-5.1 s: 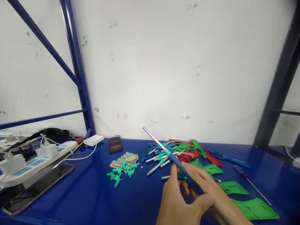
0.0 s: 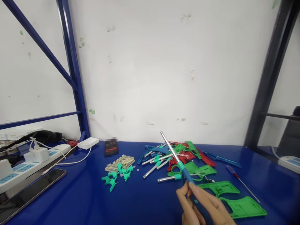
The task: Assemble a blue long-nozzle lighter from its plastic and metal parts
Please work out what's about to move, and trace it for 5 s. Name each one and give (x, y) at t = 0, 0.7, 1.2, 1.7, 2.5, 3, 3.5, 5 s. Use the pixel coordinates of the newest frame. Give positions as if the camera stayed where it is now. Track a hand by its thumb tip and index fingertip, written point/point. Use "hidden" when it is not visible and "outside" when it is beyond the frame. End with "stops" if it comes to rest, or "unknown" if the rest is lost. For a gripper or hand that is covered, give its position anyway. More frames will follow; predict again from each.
blue long-nozzle lighter: hidden hidden (256, 166) outside stops
metal nozzle tube with teal collar and wires: (173, 178) (173, 178) (173, 178) (173, 178) (173, 178) (173, 178) (173, 178) (172, 171)
green lighter shell half: (240, 208) (240, 208) (240, 208) (240, 208) (238, 207) (238, 209) (219, 212) (221, 212)

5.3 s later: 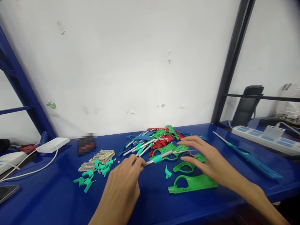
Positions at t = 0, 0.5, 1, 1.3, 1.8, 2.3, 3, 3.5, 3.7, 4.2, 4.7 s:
metal nozzle tube with teal collar and wires: (155, 160) (164, 173) (167, 177) (166, 175) (164, 175) (141, 165) (133, 165) (132, 171) (131, 177) (126, 190) (122, 191)
green lighter shell half: (191, 164) (191, 164) (191, 164) (191, 164) (191, 164) (189, 164) (209, 177) (188, 181) (179, 188) stops
green lighter shell half: (193, 184) (193, 184) (193, 184) (193, 184) (193, 184) (193, 184) (193, 184) (181, 165) stops
left hand: (132, 168)/(143, 168) (142, 175)/(155, 180) (166, 180)/(173, 179) (162, 178)/(169, 178) (164, 177)/(172, 178) (148, 163)/(151, 163) (142, 162)/(143, 165) (141, 169)/(140, 172) (139, 175)/(139, 179) (143, 188)/(149, 183) (160, 187)/(162, 191)
right hand: (183, 158)/(177, 145) (186, 169)/(183, 169) (186, 171)/(185, 174) (188, 168)/(187, 174) (183, 171)/(182, 177) (190, 164)/(184, 158) (199, 176)/(200, 182) (183, 181)/(179, 180) (175, 186)/(172, 185) (174, 181)/(171, 183) (177, 180)/(177, 185)

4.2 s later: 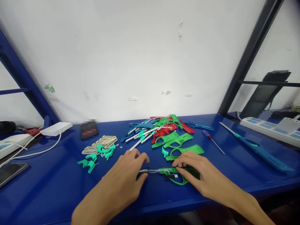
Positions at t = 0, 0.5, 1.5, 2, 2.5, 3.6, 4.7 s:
metal nozzle tube with teal collar and wires: (127, 173) (124, 174) (120, 173) (120, 173) (120, 173) (129, 174) (130, 173)
left hand: (144, 173)/(150, 168) (162, 172)/(164, 176) (155, 169)/(158, 174) (157, 168)/(160, 173) (149, 166)/(152, 166) (157, 167)/(160, 172) (157, 164)/(160, 173)
right hand: (177, 168)/(173, 169) (179, 167)/(179, 172) (179, 168)/(177, 173) (179, 168)/(177, 173) (179, 168)/(177, 173) (178, 171)/(174, 171) (180, 168)/(175, 169)

